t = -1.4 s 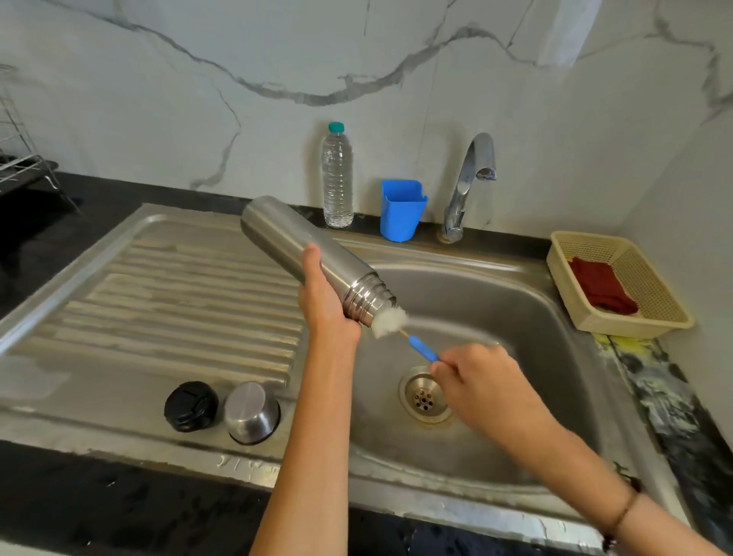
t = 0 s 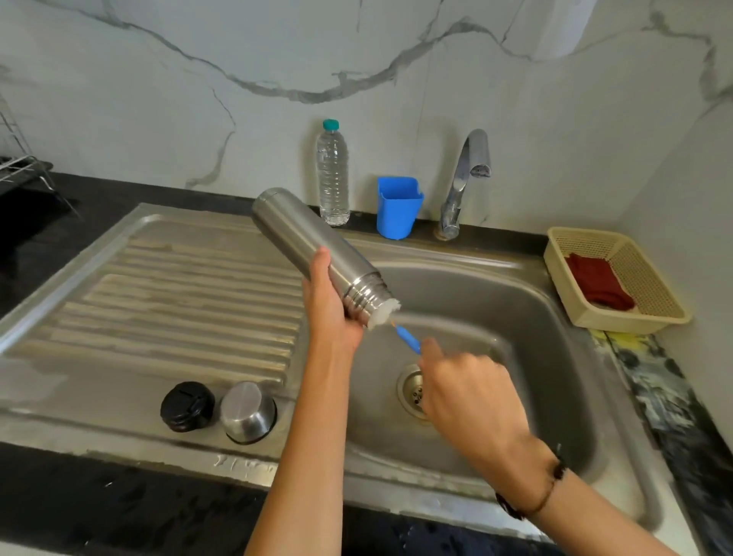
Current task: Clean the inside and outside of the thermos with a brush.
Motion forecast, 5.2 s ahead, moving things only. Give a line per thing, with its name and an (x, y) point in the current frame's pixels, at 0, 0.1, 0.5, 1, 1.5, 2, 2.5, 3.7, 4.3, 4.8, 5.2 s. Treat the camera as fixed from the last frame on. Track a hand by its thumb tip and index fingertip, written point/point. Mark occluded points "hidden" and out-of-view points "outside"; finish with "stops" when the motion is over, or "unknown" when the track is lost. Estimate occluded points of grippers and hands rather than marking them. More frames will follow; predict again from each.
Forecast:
stainless steel thermos: (322, 253) (320, 256) (331, 253) (331, 247) (336, 248) (323, 250) (336, 228) (320, 253) (325, 244) (324, 234) (341, 223)
blue and white bottle brush: (388, 316) (388, 315) (405, 318) (399, 323) (396, 327) (400, 321) (412, 305) (403, 319) (399, 321) (393, 317) (404, 325)
left hand: (332, 244)/(337, 256) (334, 247)/(337, 257) (341, 248)/(342, 254) (342, 250)/(340, 256) (345, 247)/(341, 254) (338, 246)/(338, 253) (326, 240)/(339, 234) (341, 246)/(327, 257) (341, 239)/(334, 246) (342, 233)/(332, 235) (331, 225)/(366, 228)
right hand: (446, 411)/(442, 379) (444, 405)/(441, 373) (449, 360)/(430, 336) (409, 342)/(423, 371) (411, 358)/(392, 364) (423, 366)/(429, 362) (430, 328)/(415, 341) (443, 387)/(441, 369) (422, 347)/(405, 363) (408, 341)/(402, 361) (419, 357)/(391, 372)

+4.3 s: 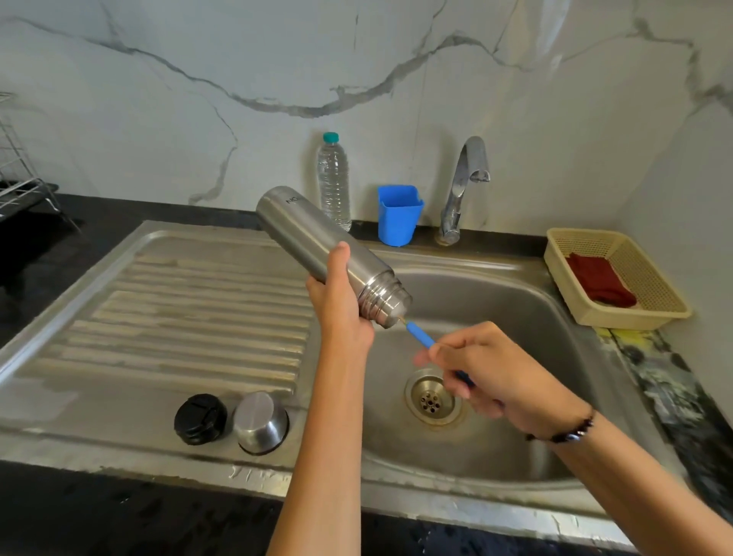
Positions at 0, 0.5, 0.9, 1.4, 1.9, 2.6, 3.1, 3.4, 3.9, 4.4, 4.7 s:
stainless steel thermos: (331, 252) (330, 243) (347, 231) (329, 249) (325, 247) (300, 275) (309, 283) (298, 249) (296, 256) (295, 254) (289, 271)
blue and white bottle brush: (408, 324) (402, 321) (414, 328) (416, 325) (414, 320) (417, 331) (428, 324) (422, 324) (416, 338) (427, 337) (436, 335)
left hand: (347, 247)/(340, 254) (348, 241)/(338, 244) (338, 233)/(371, 236) (336, 238)/(342, 247) (333, 242)/(337, 249) (312, 263)/(314, 280) (313, 266)/(317, 280) (306, 241)/(315, 247) (302, 250)/(311, 252) (300, 248)/(319, 247) (300, 259)/(305, 263)
right hand: (432, 350)/(416, 366) (418, 344)/(413, 364) (430, 358)/(404, 374) (434, 357)/(452, 372) (454, 379)/(456, 371) (474, 360)/(476, 377) (526, 360)/(511, 351) (478, 354)/(470, 381) (480, 361)/(486, 380) (489, 365)/(502, 389) (523, 368)/(525, 370)

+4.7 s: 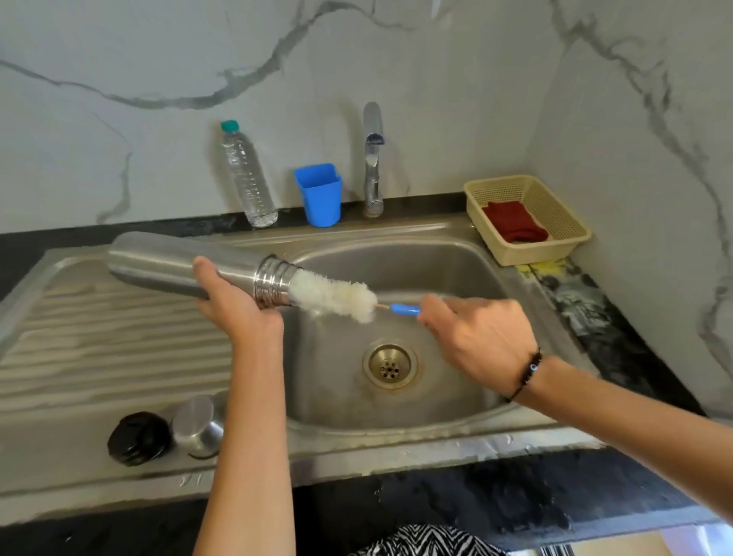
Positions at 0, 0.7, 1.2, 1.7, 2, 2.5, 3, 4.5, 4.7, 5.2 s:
stainless steel thermos: (202, 269) (199, 271) (207, 262) (213, 274) (197, 274) (201, 269) (207, 269) (189, 276) (180, 277) (280, 258)
blue and white bottle brush: (356, 300) (366, 306) (384, 320) (390, 306) (371, 309) (387, 302) (396, 323) (436, 329) (443, 310) (365, 170)
left hand: (208, 254)/(221, 258) (208, 259)/(216, 265) (217, 256)/(227, 263) (218, 258)/(228, 270) (203, 262)/(212, 277) (214, 260)/(219, 272) (219, 264)/(224, 273) (206, 267)/(213, 280) (200, 269)/(201, 284) (282, 245)/(285, 256)
right hand: (439, 313)/(441, 314) (427, 310)/(436, 329) (441, 324)/(450, 347) (443, 307)/(457, 334) (425, 326)/(436, 324) (452, 304)/(461, 313) (454, 316)/(465, 338) (500, 337)/(517, 358) (502, 319)/(514, 344) (412, 179)/(392, 167)

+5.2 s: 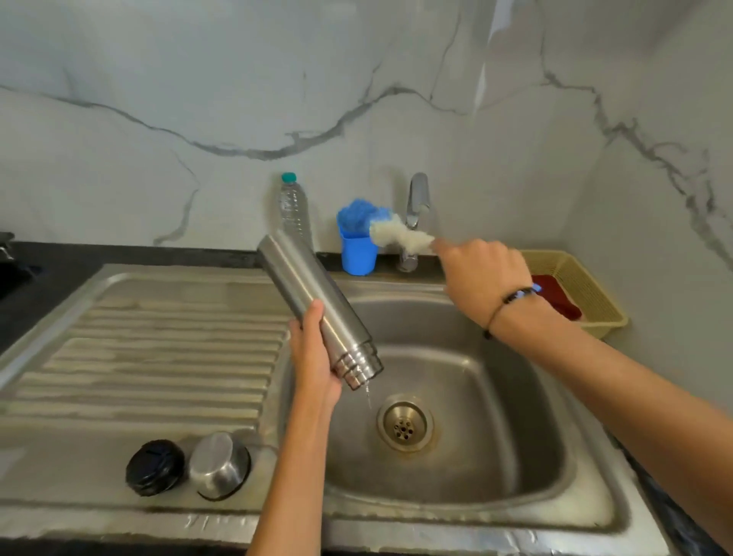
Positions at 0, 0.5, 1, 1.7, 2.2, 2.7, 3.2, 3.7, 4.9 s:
stainless steel thermos: (320, 307) (328, 298) (321, 296) (320, 306) (325, 313) (312, 311) (328, 311) (319, 314) (337, 318)
blue and white bottle brush: (412, 240) (364, 224) (370, 195) (395, 246) (400, 288) (411, 354) (406, 276) (419, 353) (420, 280)
left hand: (324, 297)/(323, 305) (334, 293)/(331, 299) (322, 292)/(323, 294) (306, 296)/(326, 299) (301, 294)/(348, 300) (293, 306)/(325, 311) (306, 298)/(346, 308) (304, 317)/(322, 322) (317, 300)/(350, 300)
right hand: (456, 255)/(438, 239) (385, 197)/(384, 204) (397, 186)/(398, 194) (438, 284)/(424, 290) (445, 317)/(426, 303) (460, 370)/(426, 348) (453, 295)/(430, 283) (469, 366)/(441, 349) (468, 303)/(448, 288)

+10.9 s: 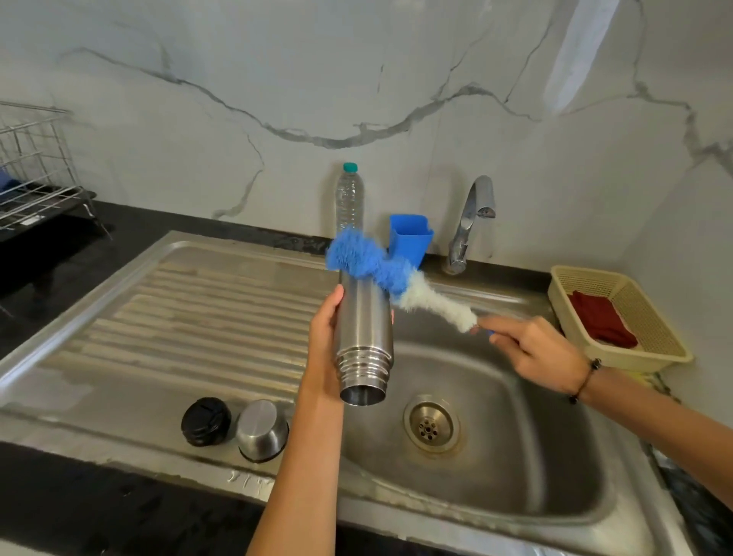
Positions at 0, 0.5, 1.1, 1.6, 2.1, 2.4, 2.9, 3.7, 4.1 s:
stainless steel thermos: hidden hidden (356, 321) (390, 325) (378, 324) (383, 327) (384, 334) (382, 332) (388, 341)
blue and white bottle brush: (444, 307) (457, 294) (460, 370) (461, 309) (441, 304) (445, 309) (451, 320) (446, 319) (443, 321)
right hand: (481, 330)/(462, 329) (500, 321)/(480, 311) (502, 390)/(477, 381) (497, 339)/(483, 340) (465, 334)/(461, 356) (468, 340)/(466, 361) (475, 353)/(475, 370) (467, 349)/(473, 368) (462, 354)/(462, 371)

